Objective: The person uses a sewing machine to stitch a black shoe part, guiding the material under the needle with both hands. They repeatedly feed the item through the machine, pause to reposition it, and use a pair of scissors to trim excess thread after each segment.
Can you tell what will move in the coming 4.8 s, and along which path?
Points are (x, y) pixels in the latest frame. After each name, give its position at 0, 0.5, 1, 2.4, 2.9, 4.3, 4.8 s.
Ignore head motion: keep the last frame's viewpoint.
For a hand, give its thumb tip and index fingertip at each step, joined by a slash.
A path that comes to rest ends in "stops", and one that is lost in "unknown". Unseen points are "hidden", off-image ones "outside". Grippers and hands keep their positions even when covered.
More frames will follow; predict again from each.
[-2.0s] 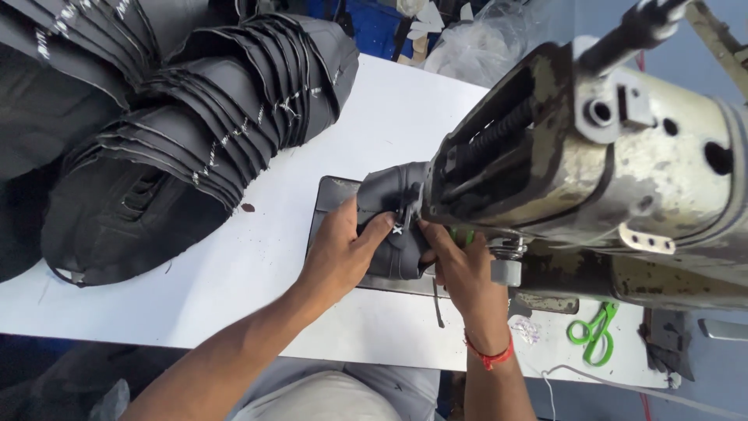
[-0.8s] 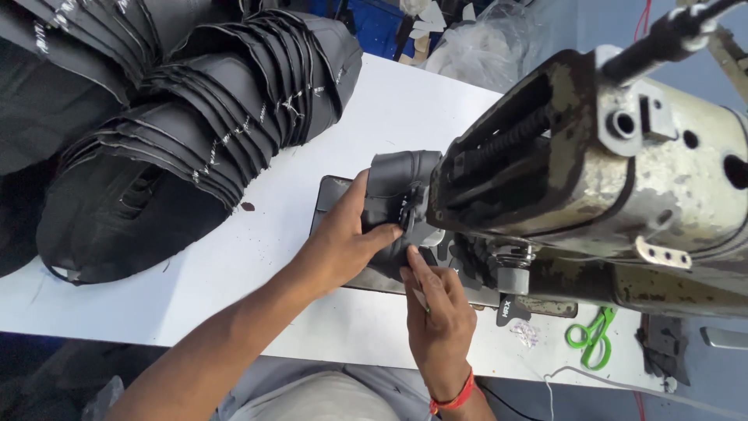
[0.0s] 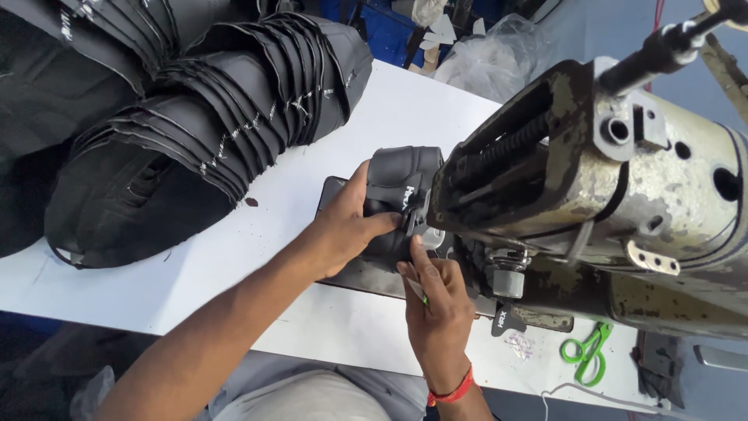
black shoe upper: (400, 203) (398, 200) (394, 239) (406, 235) (400, 217) (398, 199) (398, 199)
green-handled thread snips: (421, 294) (431, 289) (431, 298) (444, 261) (439, 280) (461, 255) (479, 291)
left hand: (401, 220)/(395, 163) (393, 191)/(380, 206) (378, 244)/(380, 212) (399, 233)/(406, 192) (411, 207)/(444, 190) (118, 203)/(124, 185) outside
right hand: (405, 273)/(415, 237) (415, 275)/(423, 238) (428, 276)/(424, 247) (448, 250)/(440, 231) (445, 276)/(443, 239) (457, 261)/(458, 248) (453, 271)/(457, 263)

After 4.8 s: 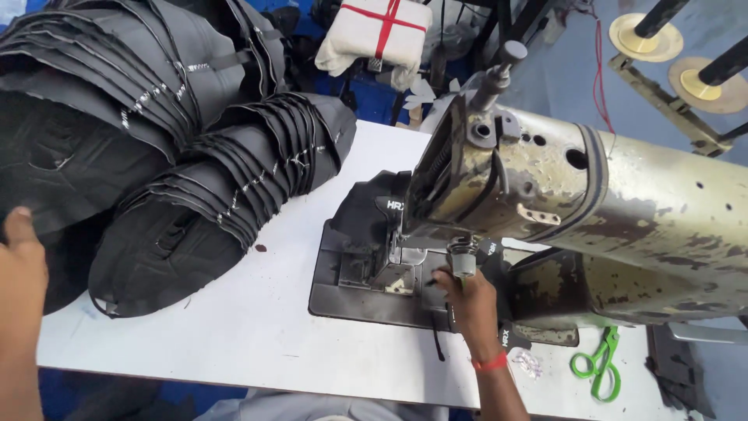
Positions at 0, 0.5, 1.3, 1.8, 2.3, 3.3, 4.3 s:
black shoe upper: (64, 152) (16, 202) (313, 329) (398, 368) (404, 340) (407, 337) (389, 332)
black HRX logo patch: hidden (459, 336) (430, 369) (471, 371) (461, 367) (401, 361) (390, 339)
green-handled thread snips: (462, 295) (485, 329) (465, 373) (521, 359) (529, 375) (458, 368) (446, 312)
left hand: (27, 230)/(20, 239) (8, 229)/(8, 227) (345, 389)/(334, 350) (380, 392)/(380, 338) (387, 346)/(386, 322) (401, 340)/(394, 332) (390, 318)/(385, 307)
right hand: (435, 279)/(439, 272) (454, 329)/(463, 306) (447, 372)/(445, 369) (475, 374)/(474, 361) (485, 364)/(486, 351) (420, 362)/(427, 355) (399, 331)/(426, 308)

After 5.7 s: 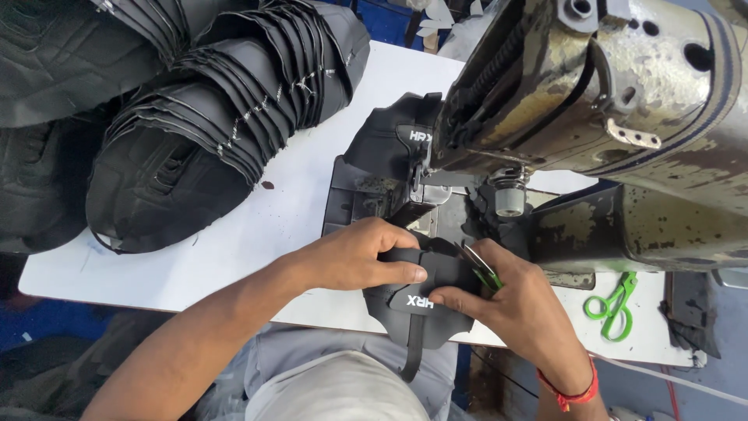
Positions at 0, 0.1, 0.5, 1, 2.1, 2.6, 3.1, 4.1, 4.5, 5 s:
black shoe upper: (421, 292) (420, 292) (414, 309) (410, 244) (413, 220) (408, 207) (407, 200) (412, 203) (411, 193) (403, 184)
black HRX logo patch: (421, 302) (419, 301) (409, 315) (401, 239) (403, 212) (405, 190) (408, 184) (408, 163) (399, 161) (400, 166)
green-handled thread snips: (482, 270) (480, 270) (477, 282) (471, 217) (475, 192) hidden hidden (471, 203) hidden hidden
left hand: (421, 279)/(405, 279) (420, 279)/(405, 280) (412, 287)/(400, 277) (404, 222)/(397, 227) (400, 203)/(408, 200) (400, 186)/(407, 183) (386, 181)/(380, 147) (408, 184)/(415, 144) (406, 178)/(396, 145) (403, 183)/(383, 146)
right hand: (432, 298)/(464, 258) (430, 297)/(467, 267) (432, 309)/(456, 266) (425, 243)/(458, 202) (423, 210)/(441, 180) (428, 199)/(440, 179) (430, 202)/(451, 173) (449, 196)/(461, 192) (483, 178)/(462, 152) (491, 170)/(479, 144)

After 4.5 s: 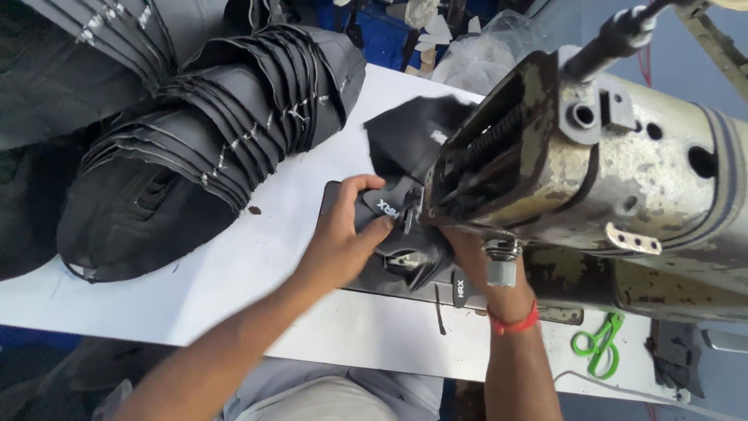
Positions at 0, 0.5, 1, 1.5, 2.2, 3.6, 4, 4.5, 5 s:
black shoe upper: (411, 134) (411, 134) (411, 134) (411, 134) (329, 167) (469, 53) hidden hidden hidden
black shoe upper: (400, 234) (392, 222) (406, 235) (378, 246) (380, 267) (396, 268) (399, 265) (396, 280) (393, 280)
black HRX logo patch: (387, 208) (389, 211) (402, 194) (392, 235) (390, 252) (401, 251) (403, 257) (402, 262) (396, 265)
green-handled thread snips: hidden hidden hidden hidden (439, 311) (484, 290) (488, 273) (467, 283) (447, 277)
left hand: (394, 225)/(386, 189) (391, 229)/(372, 191) (396, 209)/(404, 171) (394, 285)/(377, 230) (322, 205)/(307, 188) (374, 288)/(395, 229) (396, 285)/(393, 244) (393, 270)/(386, 250) (387, 253)/(378, 247)
right hand: (471, 222)/(452, 195) (480, 211)/(470, 185) (462, 249)/(450, 216) (499, 263)/(517, 238) (414, 307)/(445, 287) (456, 292)/(451, 281) (463, 270)/(461, 244) (424, 280)/(433, 280) (408, 287)/(430, 277)

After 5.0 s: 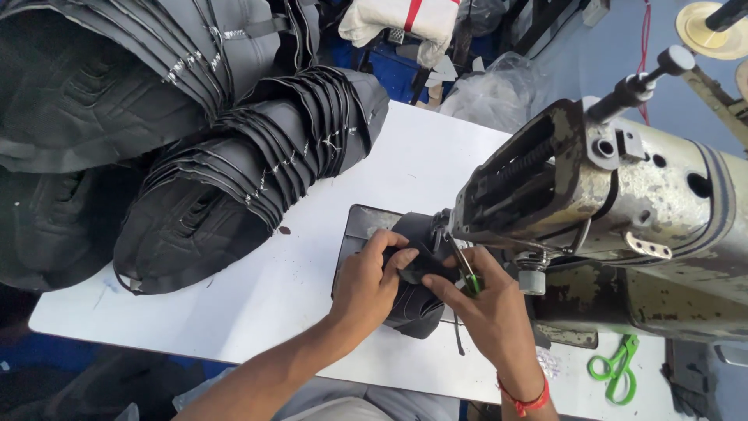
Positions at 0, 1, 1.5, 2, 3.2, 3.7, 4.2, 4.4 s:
black shoe upper: (416, 275) (416, 268) (418, 269) (418, 266) (418, 266) (418, 265) (408, 262) (410, 260)
green-handled thread snips: (466, 271) (479, 270) (479, 268) (493, 271) (491, 306) (484, 264) (473, 260) (471, 262)
left hand: (411, 250)/(402, 246) (418, 265)/(409, 246) (419, 257)/(407, 247) (421, 256)/(405, 244) (420, 254)/(402, 248) (421, 255)/(402, 247) (396, 236)/(406, 234) (416, 251)/(411, 249)
right hand: (431, 280)/(450, 272) (448, 266)/(454, 270) (452, 263)/(457, 269) (470, 262)/(464, 263) (491, 255)/(477, 252) (448, 263)/(454, 245) (438, 256)/(446, 238) (438, 257)/(447, 238)

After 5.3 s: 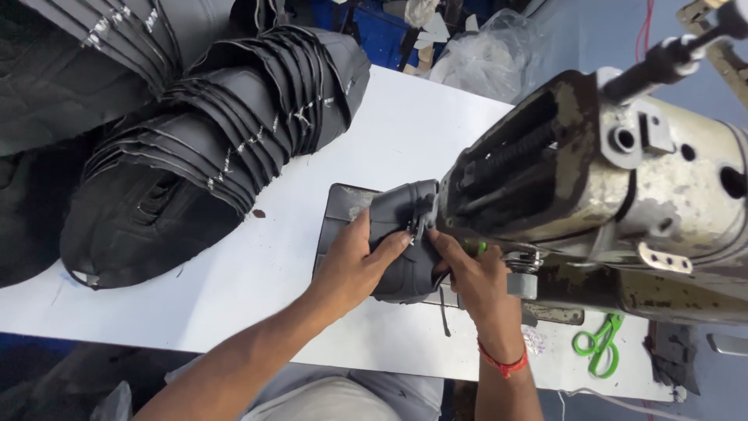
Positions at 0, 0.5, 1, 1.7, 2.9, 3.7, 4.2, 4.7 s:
black shoe upper: (404, 240) (403, 240) (406, 234) (400, 211) (395, 206) (396, 243) (398, 243) (407, 235)
black HRX logo patch: (411, 234) (408, 232) (412, 226) (410, 200) (407, 193) (398, 236) (401, 235) (403, 230)
green-handled thread snips: (480, 249) (455, 285) (428, 325) (441, 286) (450, 273) hidden hidden (450, 264)
left hand: (407, 239)/(399, 222) (406, 250)/(396, 219) (409, 244)/(399, 202) (409, 227)/(398, 180) (390, 177)/(372, 215) (390, 221)/(391, 176) (398, 249)/(414, 201) (403, 241)/(408, 198)
right hand: (444, 251)/(433, 233) (412, 307)/(424, 272) (407, 301)/(421, 265) (424, 270)/(430, 231) (429, 262)/(438, 227) (453, 284)/(430, 247) (452, 282)/(433, 244) (459, 256)/(440, 230)

